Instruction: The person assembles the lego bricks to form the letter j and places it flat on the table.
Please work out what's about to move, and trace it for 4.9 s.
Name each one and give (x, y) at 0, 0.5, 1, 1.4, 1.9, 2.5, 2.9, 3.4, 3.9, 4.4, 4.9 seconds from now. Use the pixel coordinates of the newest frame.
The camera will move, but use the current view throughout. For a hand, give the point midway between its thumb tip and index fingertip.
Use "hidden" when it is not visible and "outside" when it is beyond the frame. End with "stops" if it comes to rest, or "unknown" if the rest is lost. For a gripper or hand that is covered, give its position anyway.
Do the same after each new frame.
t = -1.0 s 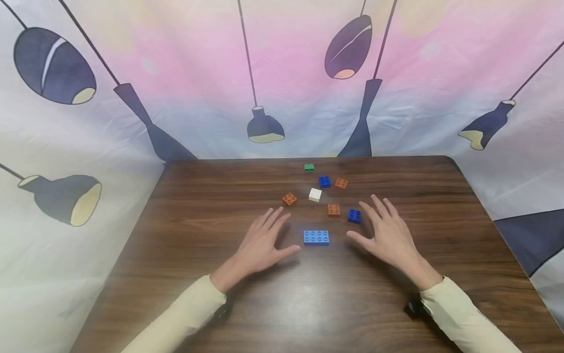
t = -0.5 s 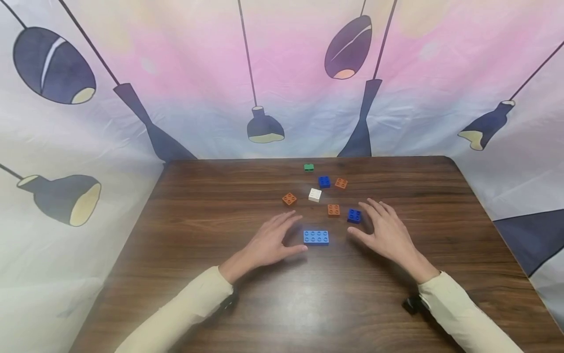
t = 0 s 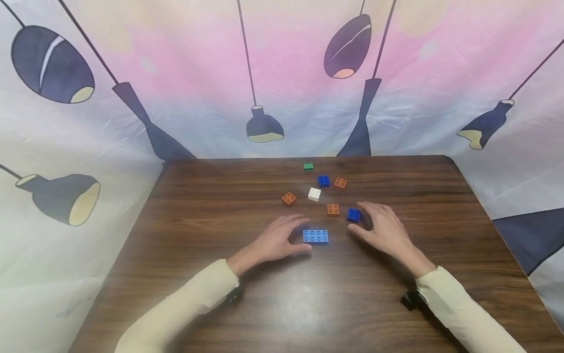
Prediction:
dark blue 2x2 lego brick: (353, 215) (353, 215) (354, 215) (354, 215) (354, 214) (351, 212) (339, 216) (332, 221) (328, 224) stops
right hand: (348, 215) (348, 216) (347, 215) (347, 215) (348, 215) (343, 212) (331, 216) (324, 221) (320, 225) stops

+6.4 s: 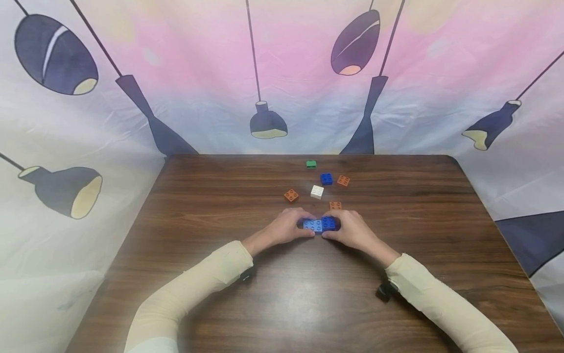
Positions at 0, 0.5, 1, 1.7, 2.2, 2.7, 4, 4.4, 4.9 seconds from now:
orange 2x2 lego brick: (291, 196) (291, 196) (291, 196) (291, 196) (293, 198) (293, 202) (300, 219) (301, 222) (303, 223)
left hand: (309, 228) (302, 212) (293, 196) (288, 197) (289, 199) (289, 202) (296, 221) stops

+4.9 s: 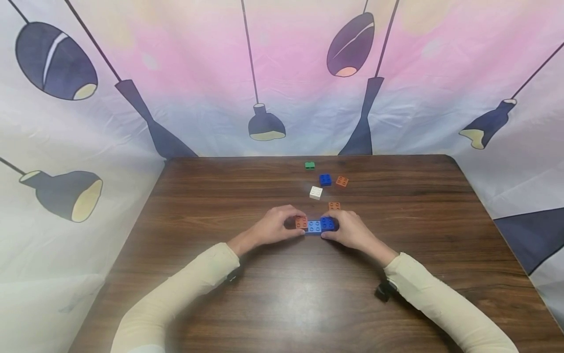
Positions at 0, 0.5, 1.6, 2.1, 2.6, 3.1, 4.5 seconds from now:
left hand: (298, 226) (299, 227) (299, 228) (300, 229) (312, 226) stops
right hand: (314, 228) (314, 228) (314, 229) (315, 229) (318, 225) (334, 207) (327, 208)

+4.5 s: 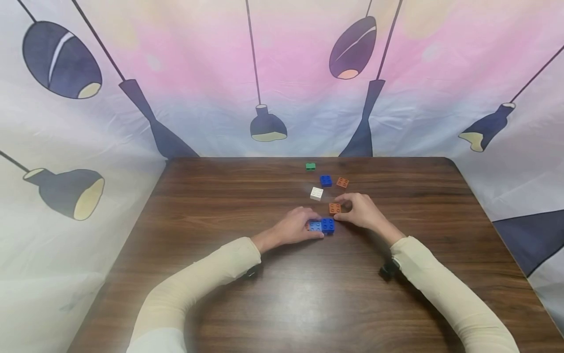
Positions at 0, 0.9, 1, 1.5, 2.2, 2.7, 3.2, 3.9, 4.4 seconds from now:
orange 2x2 lego brick: (335, 209) (336, 207) (336, 206) (335, 205) (333, 212) (331, 218) stops
right hand: (328, 209) (329, 207) (329, 207) (328, 207) (324, 213) (323, 219) (321, 222) stops

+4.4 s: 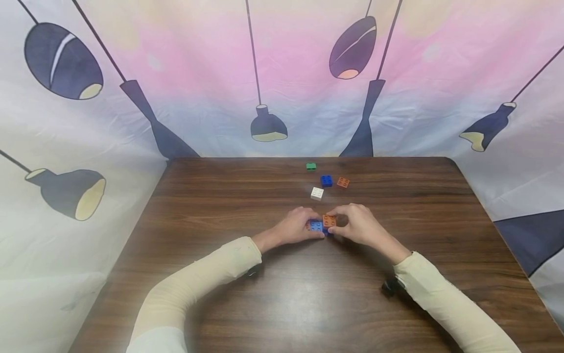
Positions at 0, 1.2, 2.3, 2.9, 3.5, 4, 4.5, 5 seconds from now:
right hand: (321, 224) (321, 223) (335, 194) (338, 183) stops

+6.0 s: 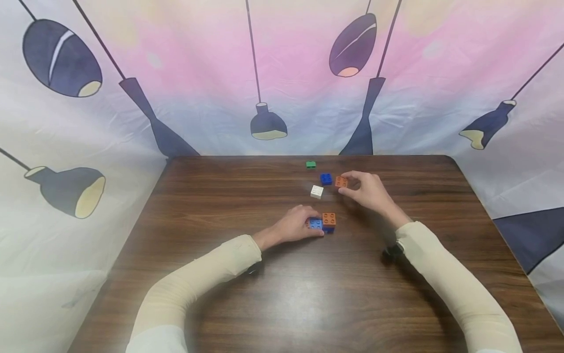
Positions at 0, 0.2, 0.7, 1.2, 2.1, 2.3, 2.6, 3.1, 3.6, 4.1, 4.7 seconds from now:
orange 2x2 lego brick: (341, 182) (339, 185) (336, 191) (334, 200) (331, 213) stops
right hand: (333, 182) (332, 185) (329, 192) (326, 200) (322, 214) (322, 215) (323, 216) (322, 217) (322, 218) (322, 218) (325, 209)

